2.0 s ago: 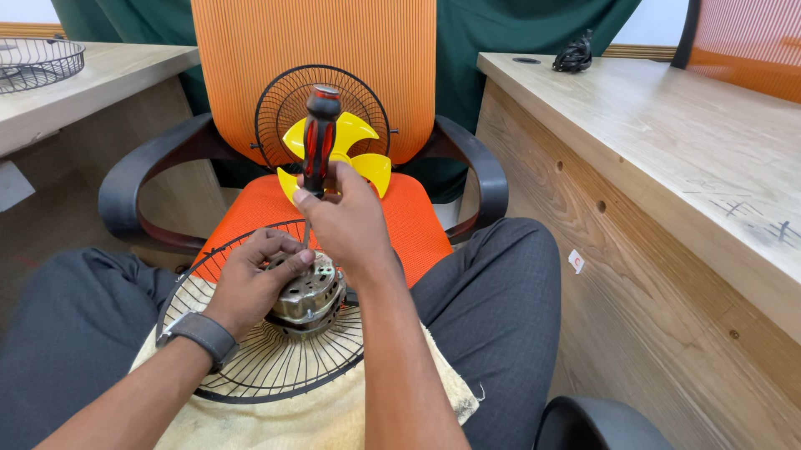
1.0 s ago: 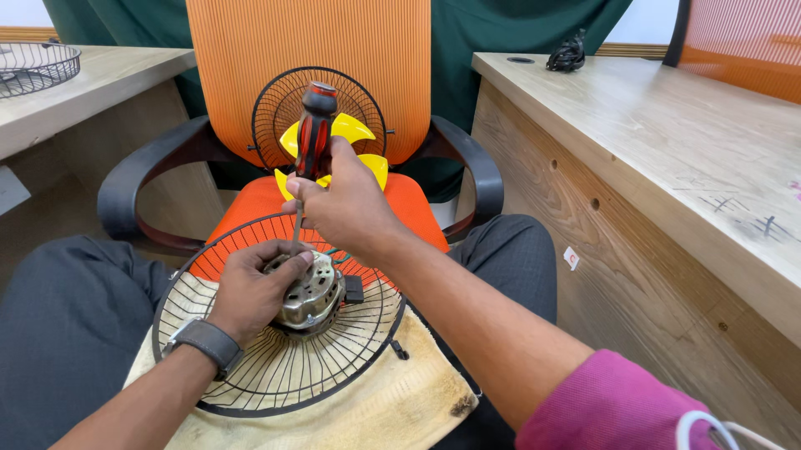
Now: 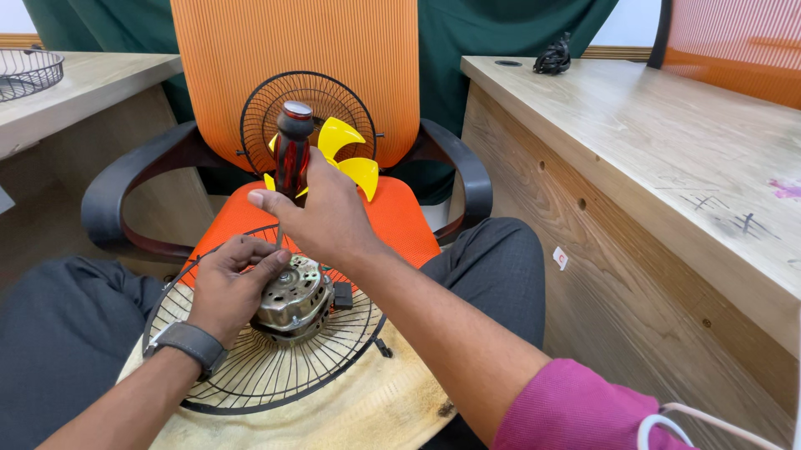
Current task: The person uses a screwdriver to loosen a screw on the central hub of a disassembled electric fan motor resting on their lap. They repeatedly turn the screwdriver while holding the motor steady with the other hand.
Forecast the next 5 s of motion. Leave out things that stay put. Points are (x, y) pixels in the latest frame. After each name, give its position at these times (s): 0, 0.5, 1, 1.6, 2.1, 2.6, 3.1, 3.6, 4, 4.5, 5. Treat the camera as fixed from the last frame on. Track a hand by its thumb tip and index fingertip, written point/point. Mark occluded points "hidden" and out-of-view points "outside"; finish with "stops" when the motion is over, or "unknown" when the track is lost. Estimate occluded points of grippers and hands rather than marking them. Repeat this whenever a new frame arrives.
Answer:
red and black screwdriver: (289, 172) (282, 175) (256, 164) (294, 168) (295, 168) (285, 178) (276, 175) (278, 177) (279, 177) (271, 177) (261, 178)
left hand: (284, 255)/(285, 257) (279, 246)/(280, 245) (270, 243)/(277, 245) (281, 245)/(286, 248) (284, 247)/(287, 247) (284, 246)/(288, 246) (283, 244)/(288, 246) (280, 240)/(285, 255) (279, 239)/(288, 255) (271, 234)/(277, 250) (280, 238)/(279, 255)
right hand: (261, 197)/(286, 157) (251, 198)/(275, 165) (250, 182)/(256, 113) (271, 177)/(288, 126) (279, 168)/(299, 105) (259, 164)/(268, 101) (252, 171)/(270, 118) (249, 175)/(265, 132) (254, 171)/(257, 113) (241, 188)/(248, 133) (226, 187)/(227, 128)

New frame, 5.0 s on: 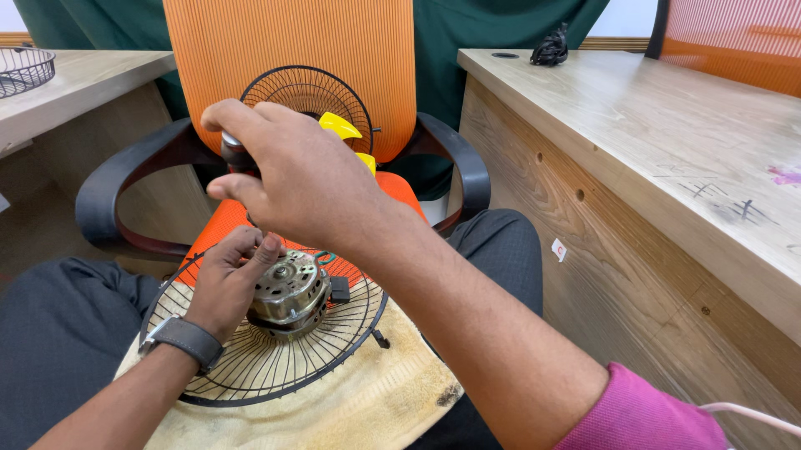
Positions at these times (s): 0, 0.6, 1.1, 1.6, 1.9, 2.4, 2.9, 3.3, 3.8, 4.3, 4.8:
red and black screwdriver: (250, 176) (265, 172) (264, 169) (275, 169) (272, 171) (281, 177) (286, 175) (274, 177) (275, 179) (282, 176) (278, 172)
right hand: (213, 187)/(212, 124) (229, 180)/(256, 139) (238, 179)/(251, 120) (241, 176)/(252, 107) (248, 175)/(236, 90) (259, 171)/(244, 95) (265, 170)/(267, 122) (248, 172)/(240, 118) (242, 174)/(259, 131) (245, 170)/(274, 134) (256, 181)/(252, 123)

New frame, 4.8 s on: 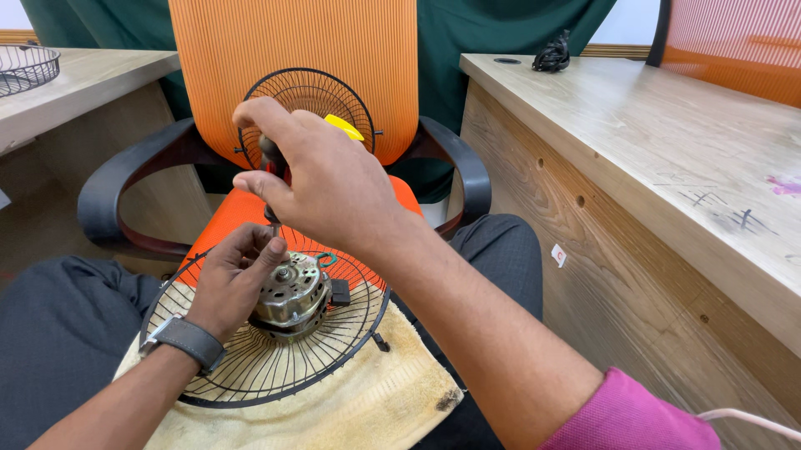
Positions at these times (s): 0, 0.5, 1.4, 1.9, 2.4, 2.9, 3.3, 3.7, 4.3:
right hand: (251, 183)/(248, 123) (251, 179)/(271, 128) (234, 173)/(258, 131) (243, 180)/(246, 122) (263, 172)/(252, 108) (274, 173)/(257, 103) (268, 166)/(248, 99) (263, 165)/(243, 92) (263, 163)/(269, 103)

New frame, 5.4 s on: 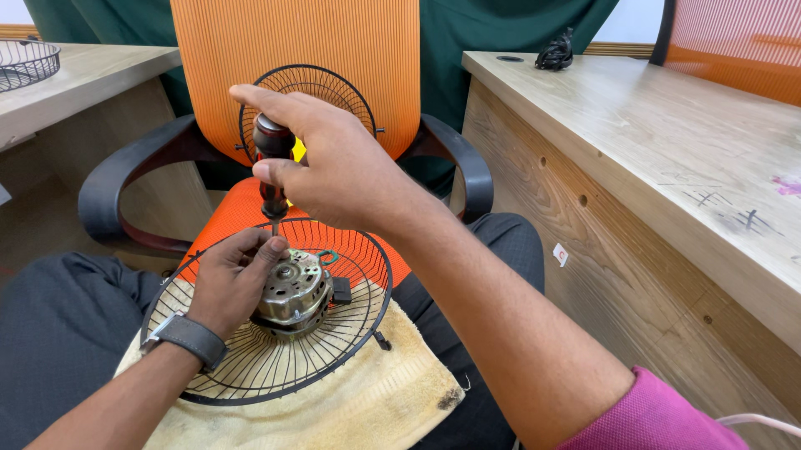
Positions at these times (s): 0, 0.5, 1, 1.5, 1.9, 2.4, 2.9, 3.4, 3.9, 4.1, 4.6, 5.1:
red and black screwdriver: (273, 180) (279, 178) (275, 177) (285, 178) (284, 176) (279, 176) (278, 174) (280, 172) (290, 179) (296, 180) (286, 177) (290, 173)
right hand: (255, 170)/(237, 88) (254, 174)/(253, 111) (244, 174)/(244, 110) (263, 168)/(253, 97) (256, 163)/(268, 97) (249, 157)/(256, 82) (247, 157)/(266, 77) (258, 170)/(250, 84) (274, 168)/(259, 98) (272, 171)/(281, 125) (252, 175)/(269, 127) (261, 180)/(269, 121)

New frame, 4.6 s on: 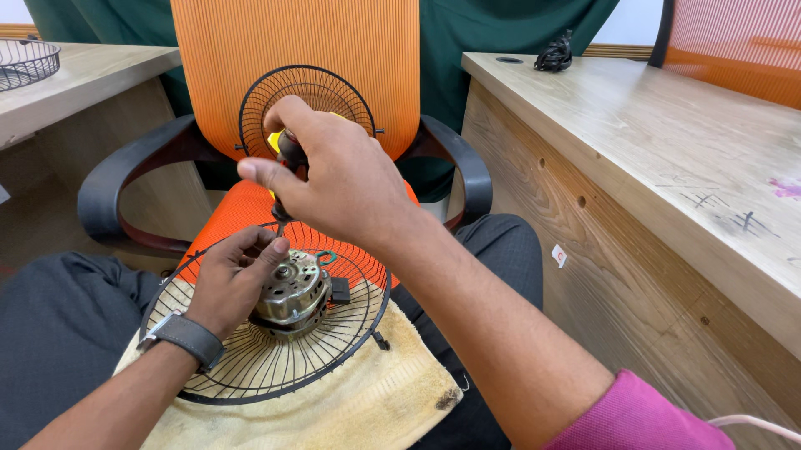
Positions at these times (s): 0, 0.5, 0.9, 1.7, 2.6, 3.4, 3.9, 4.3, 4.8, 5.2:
red and black screwdriver: (288, 177) (292, 174) (296, 173) (265, 175) (282, 174) (277, 177) (282, 178) (281, 179) stops
right hand: (255, 175)/(272, 128) (264, 181)/(272, 123) (270, 178)/(282, 122) (233, 188)/(232, 126) (246, 175)/(265, 130) (262, 181)/(257, 120) (266, 174)/(260, 112) (265, 168)/(258, 108) (262, 171)/(256, 99) (258, 177)/(242, 102)

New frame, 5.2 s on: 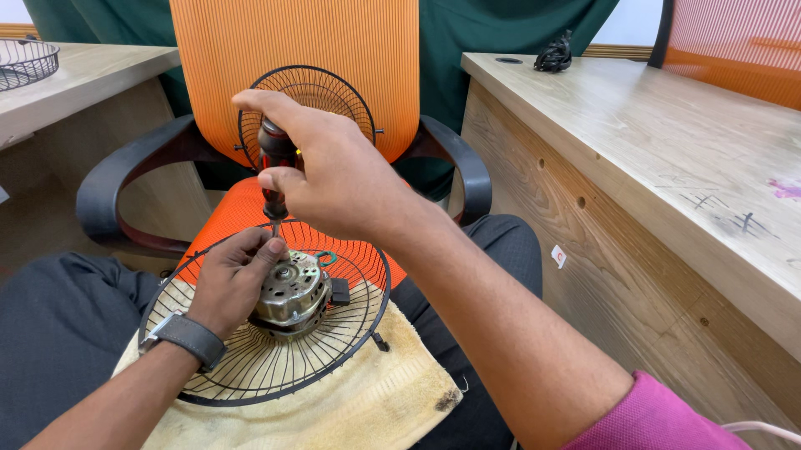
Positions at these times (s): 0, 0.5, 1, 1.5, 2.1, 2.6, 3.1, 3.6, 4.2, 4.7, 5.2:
right hand: (258, 177)/(242, 103) (265, 179)/(234, 105) (249, 172)/(242, 109) (259, 188)/(243, 120) (246, 186)/(262, 139) (241, 186)/(272, 148) (234, 192)/(241, 132) (240, 188)/(276, 149) (246, 186)/(297, 165) (258, 168)/(280, 136) (251, 175)/(274, 136)

